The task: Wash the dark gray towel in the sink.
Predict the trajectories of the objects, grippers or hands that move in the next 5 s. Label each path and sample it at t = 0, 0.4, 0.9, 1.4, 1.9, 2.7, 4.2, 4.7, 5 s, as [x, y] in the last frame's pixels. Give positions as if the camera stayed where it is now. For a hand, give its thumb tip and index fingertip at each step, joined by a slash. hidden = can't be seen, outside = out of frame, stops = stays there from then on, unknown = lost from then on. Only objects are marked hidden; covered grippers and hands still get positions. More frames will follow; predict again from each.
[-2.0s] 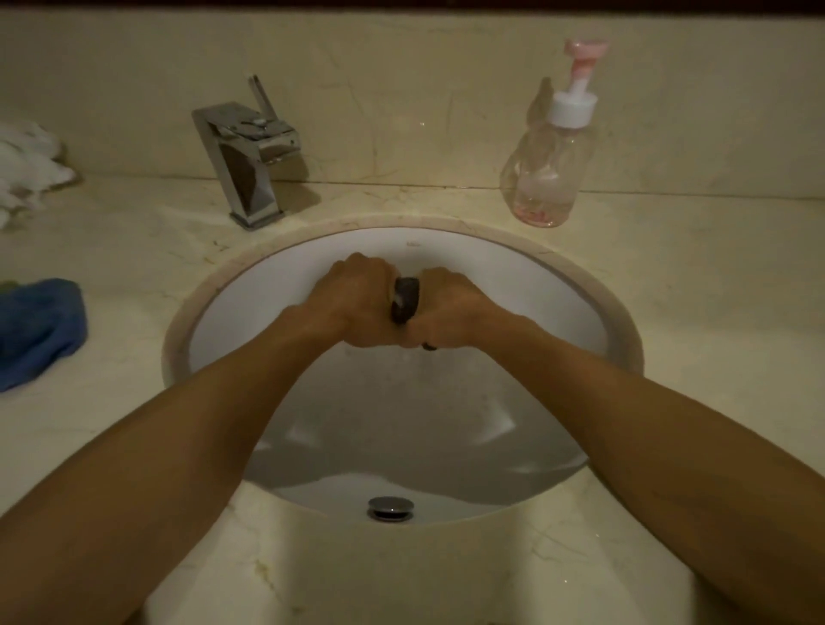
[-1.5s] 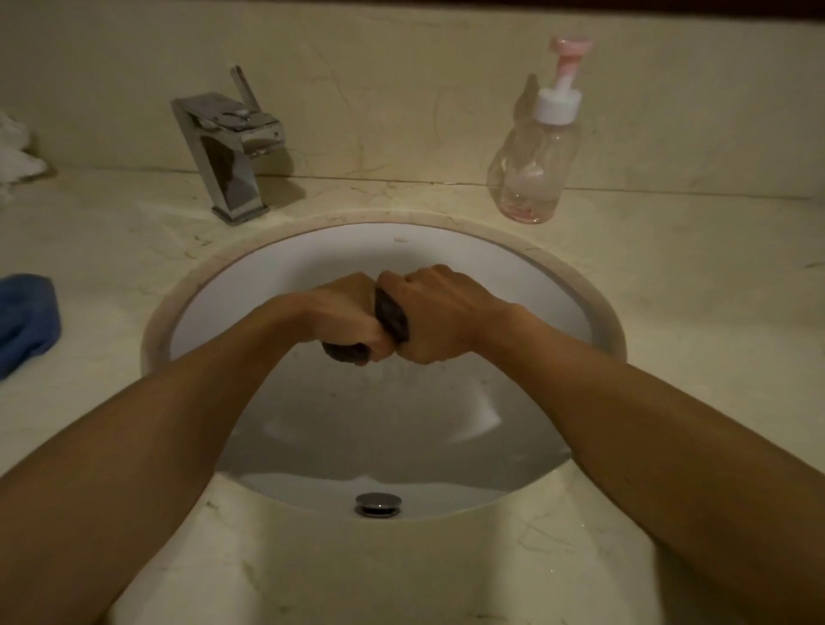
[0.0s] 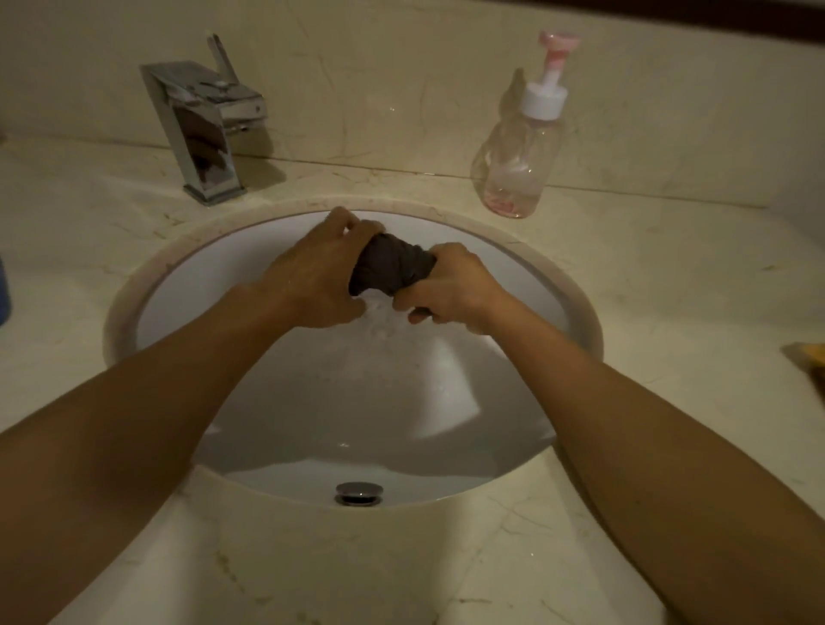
dark gray striped towel: [391, 265] [387, 298] [371, 313] [388, 228] [399, 258] [388, 233] [427, 48] [445, 170] [412, 159]
left hand: [368, 313]/[378, 229] [370, 311]/[377, 278] [342, 354]/[348, 337] [385, 210]/[378, 206] [390, 218]/[380, 208] [395, 213]/[371, 179] outside outside outside
right hand: [396, 306]/[411, 288] [394, 335]/[403, 313] [368, 335]/[385, 298] [373, 268]/[411, 230] [400, 272]/[400, 263] [416, 180]/[435, 186] [505, 116]/[553, 152] outside/[404, 51] [427, 73]/[401, 153]

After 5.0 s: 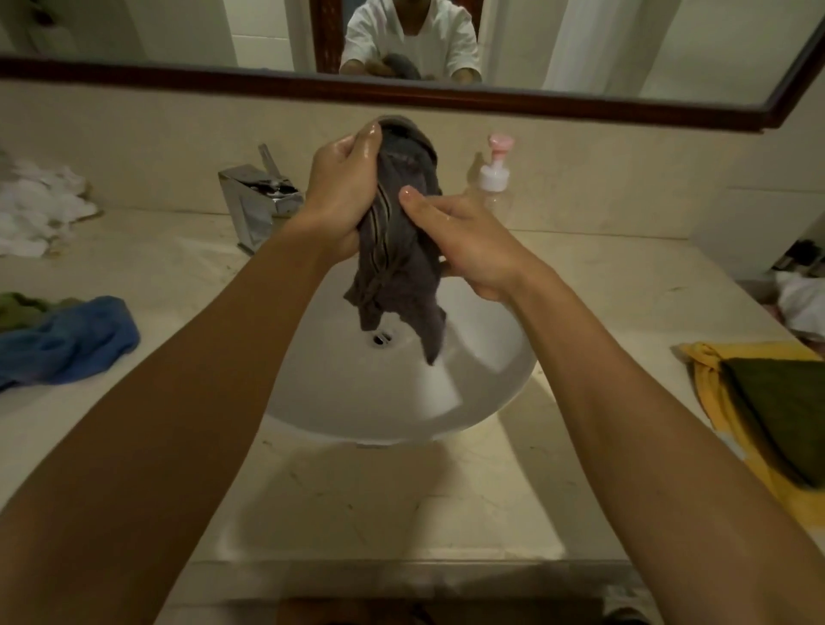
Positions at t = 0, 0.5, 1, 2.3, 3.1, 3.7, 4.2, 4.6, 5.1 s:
dark gray striped towel: [397, 238] [398, 243] [408, 232] [416, 270] [433, 275] [375, 278] [402, 254] [390, 269] [385, 269]
left hand: [374, 132]/[399, 148] [399, 161]/[391, 168] [399, 183]/[353, 127] [389, 205]/[385, 240] [415, 195]/[411, 182] [329, 153]/[303, 144] [283, 196]/[288, 112] [260, 173]/[261, 161] [263, 141]/[260, 143]
right hand: [402, 199]/[390, 235] [448, 154]/[436, 177] [397, 210]/[406, 193] [455, 200]/[451, 150] [416, 199]/[423, 141] [455, 328]/[457, 327] [501, 192]/[508, 203] [507, 199]/[522, 192] [503, 180]/[503, 178]

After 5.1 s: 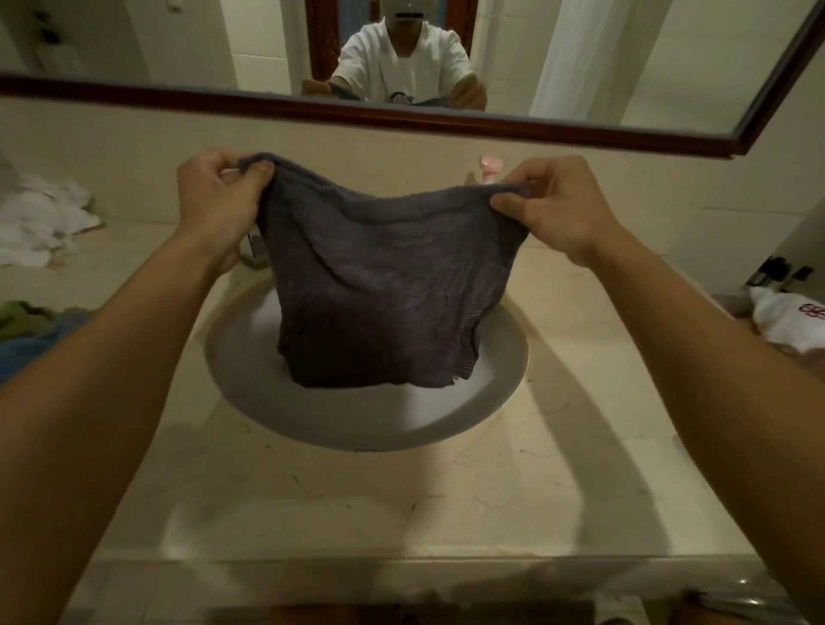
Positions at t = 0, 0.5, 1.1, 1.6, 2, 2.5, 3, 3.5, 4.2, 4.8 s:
dark gray striped towel: [384, 281] [395, 293] [397, 296] [418, 300] [414, 269] [436, 257] [484, 293] [476, 321] [578, 320] outside
left hand: [272, 162]/[269, 163] [299, 144]/[300, 153] [342, 160]/[339, 176] [434, 223]/[437, 172] [404, 177]/[408, 149] [406, 154]/[408, 136] [446, 229]/[397, 177] [453, 250]/[426, 182] [532, 270]/[531, 248] [792, 356]/[747, 360]
right hand: [494, 200]/[493, 198] [514, 182]/[525, 192] [468, 196]/[486, 202] [449, 174]/[436, 181] [465, 192]/[481, 164] [472, 217]/[465, 205] [499, 191]/[503, 189] [529, 226]/[503, 242] [591, 275]/[593, 250] outside

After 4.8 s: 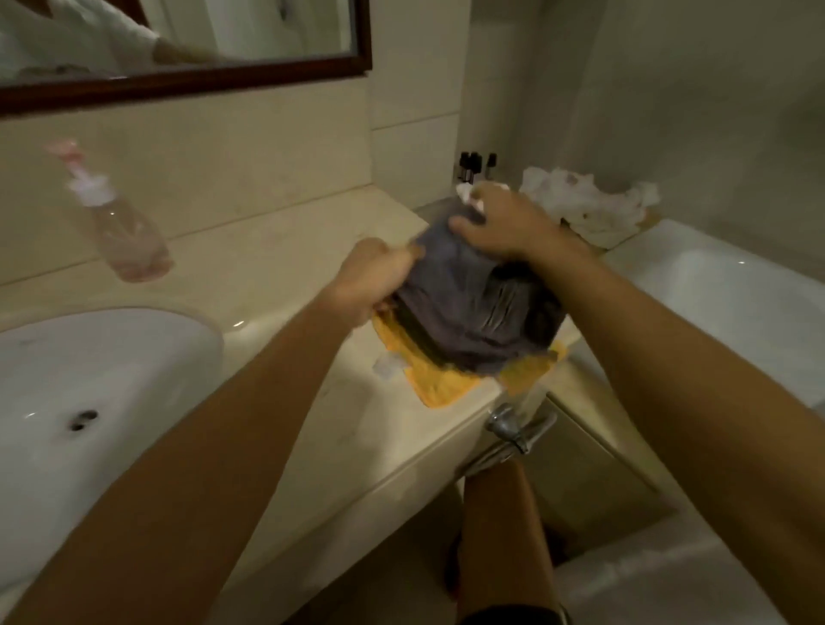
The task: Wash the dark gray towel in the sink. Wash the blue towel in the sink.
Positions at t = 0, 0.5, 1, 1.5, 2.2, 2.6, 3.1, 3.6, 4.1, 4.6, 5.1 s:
dark gray striped towel: [473, 296] [478, 331] [479, 289] stops
blue towel: outside outside outside outside outside [39, 460] [66, 447] [63, 439] [40, 441] stops
left hand: [424, 250]/[408, 265] [444, 306]/[417, 260] [1, 426]/outside outside outside outside [92, 458]/[65, 414] [96, 447]/[70, 406] outside outside outside
right hand: [449, 222]/[470, 212] [441, 269]/[471, 248] [55, 388]/[101, 328] outside outside [41, 403]/[80, 362] [62, 453]/[77, 421] [73, 443]/[94, 405] outside outside outside

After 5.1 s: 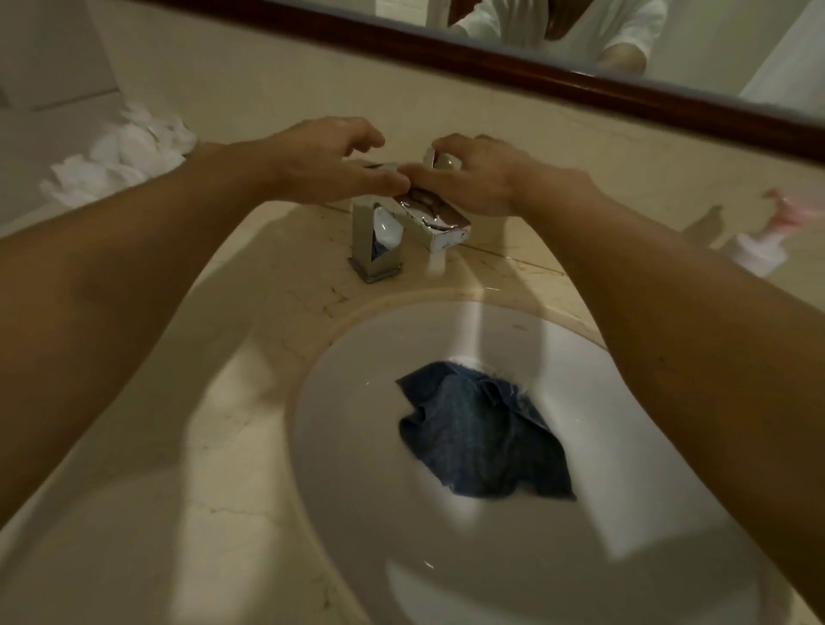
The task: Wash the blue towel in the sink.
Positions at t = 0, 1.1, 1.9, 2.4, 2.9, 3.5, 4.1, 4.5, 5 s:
clear soap bottle with pink pump: [750, 262] [730, 294] [580, 472] [541, 476] [581, 451] [686, 292] [707, 279] stops
left hand: [408, 179]/[384, 136] [722, 348]/[716, 311] [608, 525]/[597, 470] [574, 519]/[565, 464] [596, 503]/[594, 440] [708, 339]/[669, 281] [650, 296]/[611, 218] [492, 190]/[458, 112] [389, 165]/[365, 153]
right hand: [399, 166]/[435, 150] [707, 301]/[749, 283] [552, 442]/[605, 345] [525, 443]/[552, 383] [557, 434]/[634, 324] [678, 297]/[706, 278] [680, 298]/[714, 315] [510, 209]/[538, 204] [398, 172]/[438, 145]

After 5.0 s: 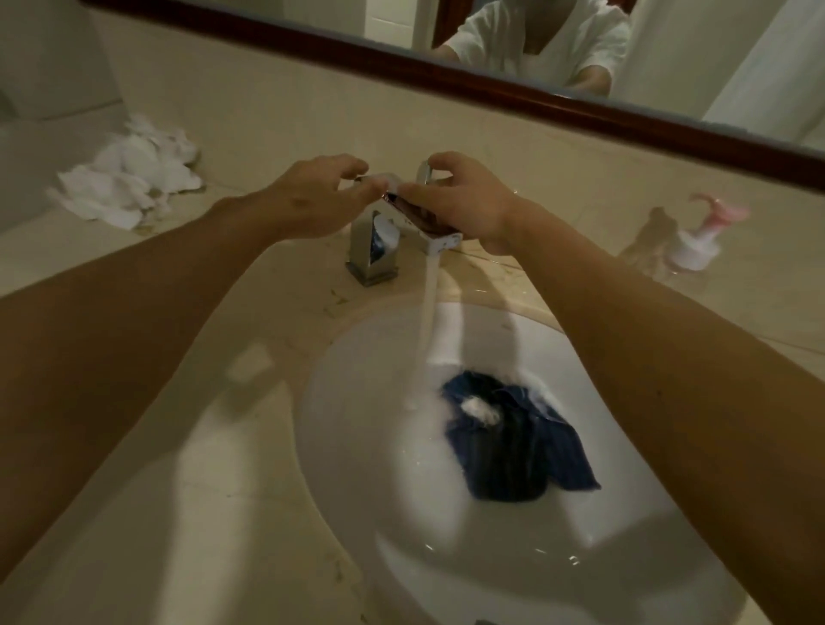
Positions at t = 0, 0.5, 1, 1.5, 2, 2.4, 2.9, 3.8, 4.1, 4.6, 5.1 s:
blue towel: [513, 438] [513, 438] [513, 438] [488, 420] [490, 413] [484, 431] [485, 408] [505, 398] [481, 418] [527, 419] [490, 412]
chrome faucet lever: [424, 174] [410, 164] [414, 172] stops
left hand: [388, 175]/[364, 164] [390, 175]/[366, 153] [521, 279]/[527, 228] [482, 447]/[461, 402] [492, 355]/[508, 375] [495, 344]/[514, 360] [498, 348]/[515, 369] [500, 385]/[491, 394] [493, 343]/[507, 355] [535, 348]/[542, 345] [504, 339]/[520, 347]
right hand: [397, 182]/[431, 157] [395, 196]/[422, 149] [532, 279]/[548, 241] [483, 443]/[480, 398] [495, 357]/[483, 364] [508, 345]/[496, 338] [505, 338]/[492, 342] [518, 383]/[502, 382] [501, 342]/[491, 349] [540, 339]/[527, 344] [523, 341]/[509, 342]

